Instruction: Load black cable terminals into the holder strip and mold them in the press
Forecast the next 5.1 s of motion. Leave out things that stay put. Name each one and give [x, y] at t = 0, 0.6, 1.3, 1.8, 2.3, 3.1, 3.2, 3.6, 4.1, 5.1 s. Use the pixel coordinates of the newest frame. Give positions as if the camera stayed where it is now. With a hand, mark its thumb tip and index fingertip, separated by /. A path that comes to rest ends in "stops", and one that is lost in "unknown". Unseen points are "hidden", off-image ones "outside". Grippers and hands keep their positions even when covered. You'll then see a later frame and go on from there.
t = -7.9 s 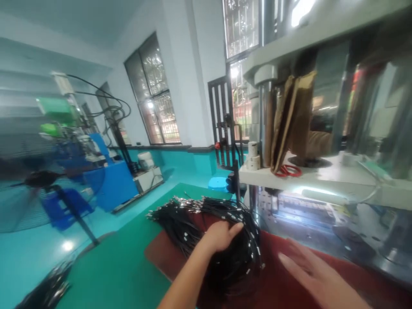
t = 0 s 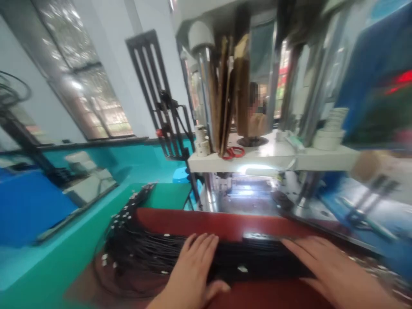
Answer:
large bundle of black cables: [216, 257] [223, 262] [223, 262] [221, 260] [225, 261] [230, 258] stops
metal holder strip: [265, 237] [282, 236] [261, 228] [267, 224] stops
left hand: [225, 299]/[223, 245] [254, 239]/[262, 232] [238, 230]/[237, 227] [236, 250]/[235, 245] [237, 230]/[233, 233] [258, 243]/[256, 239] [257, 253]/[260, 240] [258, 253]/[257, 243] [251, 231]/[250, 237] [254, 250]/[251, 237]
right hand: [308, 278]/[290, 251] [318, 241]/[308, 239] [289, 234]/[287, 234] [317, 280]/[299, 248] [290, 261]/[279, 235] [306, 262]/[285, 244] [320, 264]/[289, 244] [306, 287]/[280, 236] [279, 240]/[280, 243] [278, 236]/[283, 243]

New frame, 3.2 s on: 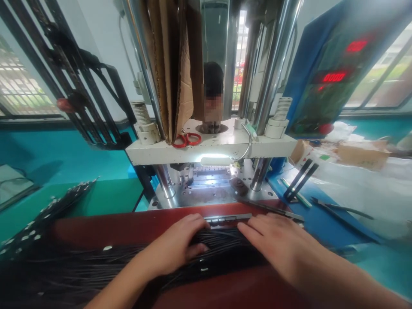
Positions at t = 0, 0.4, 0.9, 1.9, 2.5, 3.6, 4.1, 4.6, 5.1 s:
small bunch of black cables: hidden hidden [213, 225] [211, 228] [213, 228] [229, 247] [229, 236] [226, 236] [225, 236]
left hand: [207, 250]/[212, 234] [208, 250]/[209, 238] [203, 227]/[202, 232] [204, 246]/[204, 233] [202, 235]/[200, 237] [240, 248]/[238, 247] [235, 264]/[236, 256] [229, 250]/[230, 248] [231, 256]/[228, 250]
right hand: [260, 246]/[238, 232] [248, 275]/[230, 228] [229, 231]/[230, 233] [228, 226]/[232, 233] [226, 228]/[232, 233] [240, 214]/[221, 200] [244, 196]/[233, 186] [241, 203]/[235, 194] [236, 204]/[231, 207]

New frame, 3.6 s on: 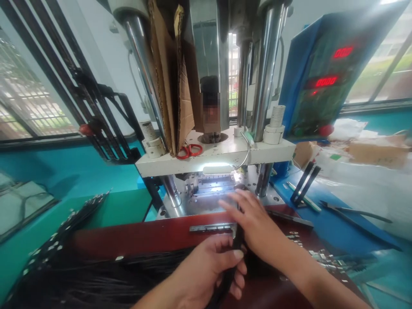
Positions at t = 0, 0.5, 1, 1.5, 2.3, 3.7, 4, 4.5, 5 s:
small bunch of black cables: [233, 253] [232, 242] [229, 243] [228, 242] [228, 243] [246, 246] [243, 251] [240, 251] [237, 256]
left hand: [244, 254]/[243, 254] [239, 270]/[242, 263] [233, 256]/[235, 255] [235, 262]/[233, 256] [233, 256]/[238, 250] [231, 255]/[232, 253] [253, 286]/[250, 265] [236, 289]/[237, 285] [250, 273]/[262, 278]
right hand: [243, 220]/[224, 206] [244, 203]/[234, 192] [241, 209]/[236, 200] [237, 210]/[233, 213] [237, 216]/[240, 218] [235, 222]/[236, 226] [232, 224]/[233, 228] [229, 229]/[229, 232] [228, 235]/[221, 207]

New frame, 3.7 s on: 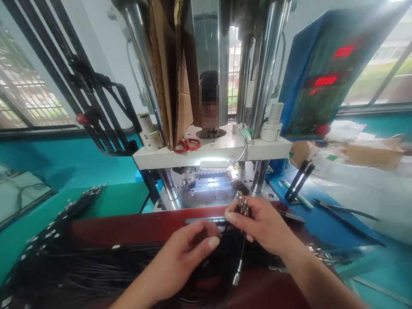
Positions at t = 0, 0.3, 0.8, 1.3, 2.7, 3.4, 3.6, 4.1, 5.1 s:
metal holder strip: [216, 221] [216, 221] [216, 221] [216, 221] [215, 219] [222, 202] [224, 197] stops
small bunch of black cables: [238, 236] [236, 241] [232, 241] [229, 246] [219, 244] [208, 236] [211, 232] [210, 234] [210, 230]
left hand: [224, 244]/[225, 243] [243, 272]/[242, 254] [227, 275]/[229, 272] [241, 262]/[253, 267] [228, 233]/[228, 230] [223, 218]/[222, 222] [229, 215]/[225, 224] [228, 220]/[227, 229] [219, 209]/[219, 216]
right hand: [229, 214]/[230, 218] [226, 216]/[227, 220] [223, 220]/[224, 223] [223, 226]/[216, 199] [237, 220]/[232, 217] [229, 199]/[224, 210] [233, 197]/[223, 200] [230, 199]/[222, 197] [233, 198]/[227, 197]

